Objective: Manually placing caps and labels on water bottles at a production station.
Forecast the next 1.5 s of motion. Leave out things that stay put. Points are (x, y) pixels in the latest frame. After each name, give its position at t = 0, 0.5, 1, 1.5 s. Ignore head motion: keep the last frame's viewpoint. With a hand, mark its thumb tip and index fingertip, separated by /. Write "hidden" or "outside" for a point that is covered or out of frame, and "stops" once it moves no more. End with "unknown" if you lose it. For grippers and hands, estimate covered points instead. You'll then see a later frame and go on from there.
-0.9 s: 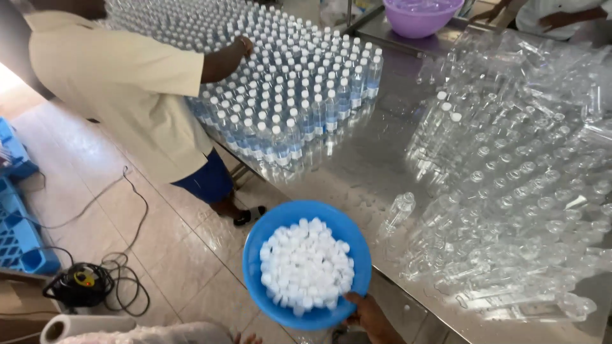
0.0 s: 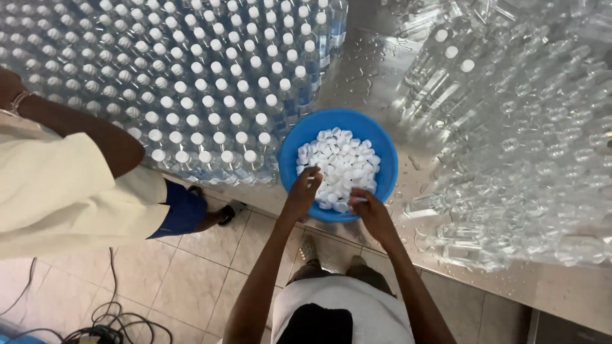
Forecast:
handful of white bottle caps: hidden (334, 173) (321, 171) (331, 174)
left hand: (319, 177)/(319, 170) (340, 163)/(329, 162) (320, 155)/(322, 164) (320, 161)/(329, 164)
right hand: (354, 201)/(354, 189) (326, 181)/(336, 162) (324, 174)/(326, 157) (341, 174)/(339, 166)

